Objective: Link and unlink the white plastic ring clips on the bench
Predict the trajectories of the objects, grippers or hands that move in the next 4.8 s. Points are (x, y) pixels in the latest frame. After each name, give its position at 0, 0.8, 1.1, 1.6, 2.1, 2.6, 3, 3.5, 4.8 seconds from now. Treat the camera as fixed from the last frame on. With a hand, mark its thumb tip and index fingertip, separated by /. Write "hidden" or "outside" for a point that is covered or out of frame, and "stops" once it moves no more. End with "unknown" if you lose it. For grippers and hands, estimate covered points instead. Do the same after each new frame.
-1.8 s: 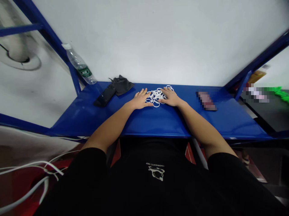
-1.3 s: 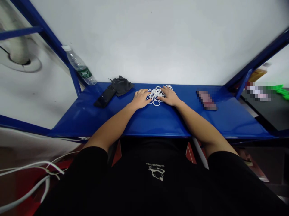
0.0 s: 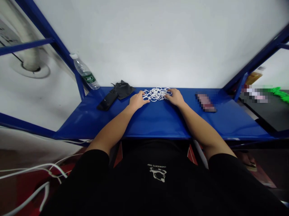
white plastic ring clip: hidden (154, 99) (156, 101) (158, 99) (157, 102) (156, 101) (156, 103) (155, 102) (155, 118)
left hand: (149, 101)/(145, 95) (153, 102)/(154, 98) (154, 99)/(155, 99) (154, 100)/(156, 99) (154, 100)/(155, 100) (154, 100)/(154, 100) (155, 101)/(155, 102) (155, 100)/(155, 102) (161, 116)/(160, 114)
right hand: (165, 95)/(166, 90) (165, 93)/(164, 89) (157, 99)/(154, 98) (160, 96)/(157, 96) (158, 100)/(155, 100) (157, 100)/(156, 101) (158, 102)/(158, 103) (158, 102)/(159, 103) (159, 100)/(158, 101)

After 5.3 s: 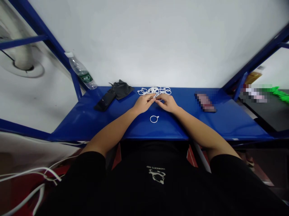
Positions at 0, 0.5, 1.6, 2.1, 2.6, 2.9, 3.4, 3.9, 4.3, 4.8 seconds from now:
white plastic ring clip: (154, 97) (155, 99) (155, 110) (155, 116) (153, 118) stops
left hand: (154, 98)/(156, 95) (155, 99)/(156, 98) (158, 110)/(159, 110) (162, 118)/(163, 118) (158, 107)/(158, 106) (156, 104)/(157, 100) (154, 101)/(154, 101) (154, 100)/(154, 101) (155, 101)/(154, 97) (153, 100)/(153, 102)
right hand: (155, 101)/(155, 101) (157, 99)/(155, 97) (161, 98)/(161, 97) (162, 100)/(159, 100) (161, 100)/(159, 101) (160, 97)/(159, 98) (156, 100)/(155, 101) (158, 98)/(155, 95) (157, 98)/(155, 98) (156, 100)/(157, 101)

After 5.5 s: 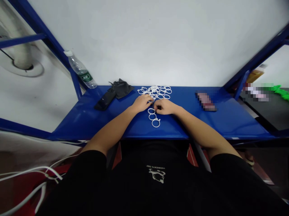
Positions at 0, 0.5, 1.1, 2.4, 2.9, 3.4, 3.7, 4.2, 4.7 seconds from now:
white plastic ring clip: (151, 111) (145, 116) stops
white plastic ring clip: hidden hidden (155, 97) (154, 100) (154, 111) (156, 116) stops
left hand: (151, 103)/(153, 102) (150, 102)/(153, 101) (153, 101)/(156, 95) (155, 101)/(155, 101) (157, 109)/(157, 110) (160, 115)/(160, 115) (159, 111)/(159, 110) (151, 93)/(152, 92) (154, 98)/(155, 94)
right hand: (158, 110)/(157, 111) (157, 106)/(156, 107) (158, 96)/(155, 95) (155, 101)/(156, 102) (158, 98)/(159, 97) (160, 100)/(159, 100) (159, 100)/(158, 101) (157, 98)/(155, 100) (154, 104)/(154, 101)

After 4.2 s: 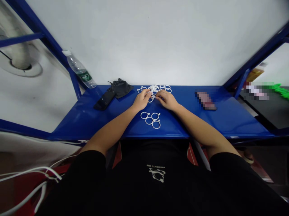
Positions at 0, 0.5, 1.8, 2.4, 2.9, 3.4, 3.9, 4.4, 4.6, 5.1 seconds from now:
white plastic ring clip: (153, 95) (153, 96) (156, 98) (156, 99) (158, 110) (158, 113) stops
left hand: (151, 92)/(151, 91) (154, 97)/(155, 93) (155, 98)/(155, 99) (153, 97)/(154, 99) (160, 110)/(160, 111) (161, 115)/(161, 115) (157, 101)/(159, 99) (154, 98)/(155, 98) stops
right hand: (156, 98)/(155, 99) (154, 103)/(153, 101) (157, 98)/(156, 99) (157, 96)/(156, 97) (163, 98)/(162, 97) (162, 99)/(159, 98) (160, 95)/(159, 94) (157, 98)/(154, 97) stops

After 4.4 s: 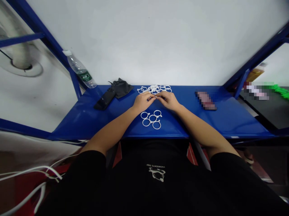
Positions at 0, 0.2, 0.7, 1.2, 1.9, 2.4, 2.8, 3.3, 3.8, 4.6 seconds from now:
white plastic ring clip: (154, 96) (155, 96) (157, 99) (158, 105) (159, 109) stops
white plastic ring clip: hidden hidden hidden (150, 98) (153, 96) (154, 97) (155, 97) (154, 99) (155, 103) (155, 111)
left hand: (154, 98)/(155, 98) (154, 97)/(154, 98) (154, 97)/(155, 99) (151, 100)/(151, 98) (153, 99)/(153, 100) (153, 101)/(153, 102) (153, 100)/(153, 101) (154, 99)/(154, 98) (153, 99)/(153, 101) (157, 109)/(156, 111)
right hand: (157, 97)/(154, 97) (157, 97)/(154, 98) (156, 97)/(155, 99) (160, 104)/(158, 105) (157, 97)/(155, 94) (158, 96)/(159, 98) (160, 93)/(163, 94) (155, 97)/(156, 98) (155, 99)/(155, 101) (162, 97)/(159, 95)

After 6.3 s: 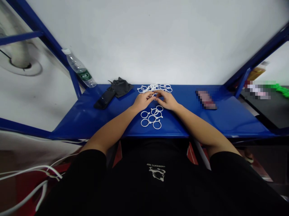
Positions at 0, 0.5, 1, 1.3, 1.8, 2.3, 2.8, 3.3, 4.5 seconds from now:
white plastic ring clip: (155, 94) (155, 94) (156, 95) (154, 95) (155, 108) stops
white plastic ring clip: hidden hidden hidden hidden hidden (161, 92) (161, 93) (155, 95) (154, 99)
left hand: (154, 97)/(155, 94) (153, 97)/(155, 96) (154, 97)/(155, 99) (154, 98)/(155, 98) (160, 110)/(160, 109) (156, 101)/(156, 100) (156, 104)/(156, 101) (155, 99)/(155, 92) (154, 97)/(156, 97)
right hand: (156, 99)/(153, 93) (156, 97)/(154, 96) (156, 98)/(155, 99) (159, 95)/(157, 94) (161, 97)/(160, 94) (160, 99)/(155, 96) (161, 97)/(161, 97) (156, 98)/(155, 98) (157, 98)/(155, 98)

